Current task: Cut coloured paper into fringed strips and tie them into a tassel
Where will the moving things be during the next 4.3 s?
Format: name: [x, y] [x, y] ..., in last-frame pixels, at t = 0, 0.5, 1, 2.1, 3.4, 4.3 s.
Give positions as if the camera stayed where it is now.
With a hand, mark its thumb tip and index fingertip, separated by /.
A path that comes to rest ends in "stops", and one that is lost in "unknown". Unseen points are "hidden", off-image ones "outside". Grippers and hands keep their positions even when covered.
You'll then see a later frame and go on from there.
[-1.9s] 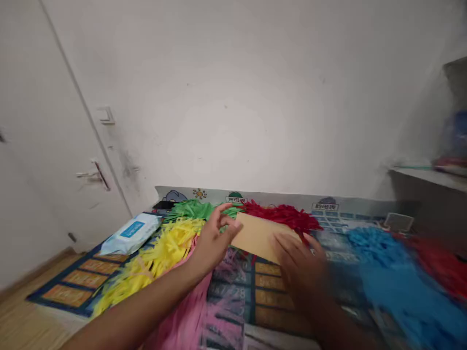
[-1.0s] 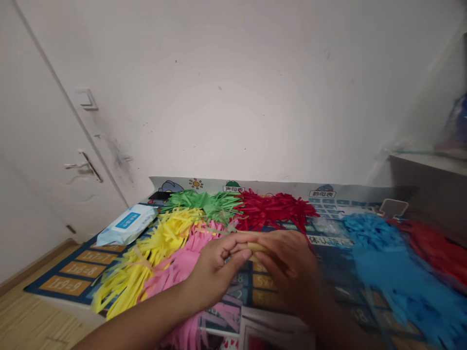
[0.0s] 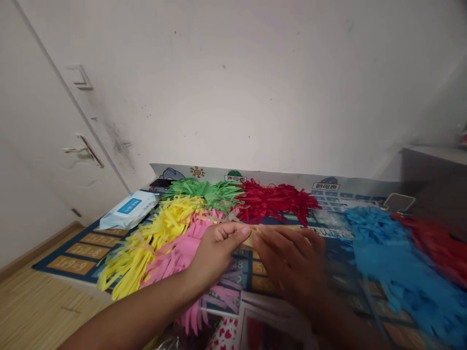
tan paper sheet: [250, 237] [269, 247] [274, 242] [268, 259] [277, 286] [269, 281]
left hand: [254, 228]/[260, 235] [245, 232]/[251, 233] [234, 245]/[236, 238] [234, 253]/[243, 250] [267, 284]/[274, 287] [256, 283]/[259, 282]
right hand: [262, 249]/[250, 244] [277, 258]/[296, 206] [307, 255]/[337, 215] [301, 261]/[316, 224] [293, 284]/[293, 259] [294, 282]/[291, 255]

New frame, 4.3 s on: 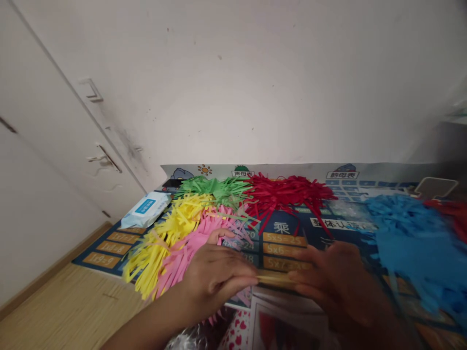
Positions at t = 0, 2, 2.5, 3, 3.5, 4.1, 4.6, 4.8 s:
tan paper sheet: [274, 279] [281, 277] [281, 279] [279, 277] [261, 276] [261, 263] [254, 250] [259, 252]
left hand: [258, 281]/[262, 280] [241, 304]/[249, 274] [243, 300]/[251, 279] [241, 290]/[253, 286] [265, 285]/[272, 282] [243, 258]/[246, 262] [225, 197]/[223, 201] [257, 203]/[255, 208]

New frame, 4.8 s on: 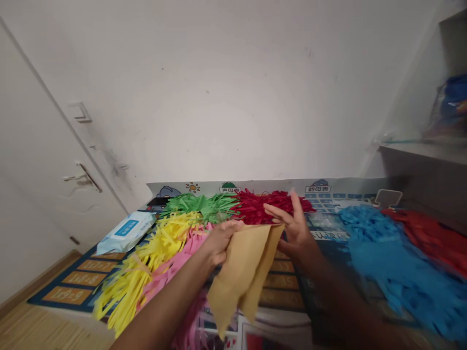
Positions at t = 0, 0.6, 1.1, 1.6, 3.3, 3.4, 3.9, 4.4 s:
tan paper sheet: [244, 267] [233, 250] [246, 248] [248, 244] [267, 256] stops
flat white box: [274, 332] [274, 332] [274, 332] [274, 332] outside outside outside outside
left hand: [242, 219]/[240, 224] [240, 209]/[240, 219] [228, 208]/[231, 214] [222, 213]/[225, 216] outside outside outside outside
right hand: [269, 235]/[285, 195] [264, 224]/[279, 192] [273, 217]/[289, 195] [272, 222]/[287, 199] outside outside outside outside

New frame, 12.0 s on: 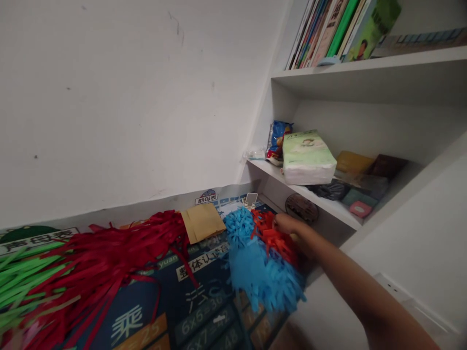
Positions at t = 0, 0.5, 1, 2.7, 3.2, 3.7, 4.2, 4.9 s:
pile of orange fringed paper: [275, 236] [276, 232] [274, 235] [291, 233] [268, 243] stops
orange fringed paper sheet: hidden hidden hidden [271, 240] [198, 287] hidden outside outside
right hand: [269, 227]/[269, 225] [271, 213]/[272, 212] [251, 212]/[252, 216] [314, 199]/[306, 198] outside/[172, 331] unknown

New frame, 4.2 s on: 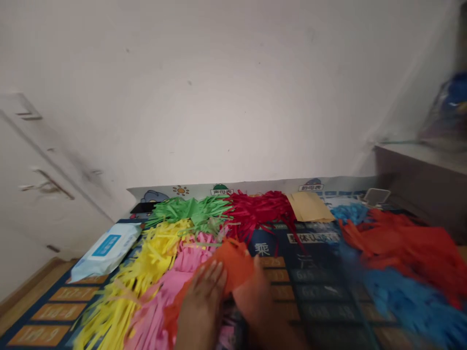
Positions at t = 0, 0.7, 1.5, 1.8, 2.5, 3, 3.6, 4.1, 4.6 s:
orange fringed paper sheet: [223, 272] [278, 299] [269, 286] [269, 287] [268, 278] [265, 273] [267, 272] [262, 272] [263, 271]
left hand: [215, 287]/[227, 270] [272, 320]/[277, 309] [249, 278]/[247, 283] [250, 278]/[246, 284] [257, 291]/[258, 288] [248, 273]/[250, 283] [246, 271]/[252, 272] [253, 275]/[255, 279] [246, 268]/[247, 274]
right hand: [236, 263]/[226, 244] [314, 276]/[316, 262] [281, 272]/[285, 279] [282, 274]/[285, 281] [292, 276]/[283, 273] [282, 271]/[285, 276] [286, 263]/[285, 262] [267, 276]/[267, 268] [280, 271]/[283, 274]

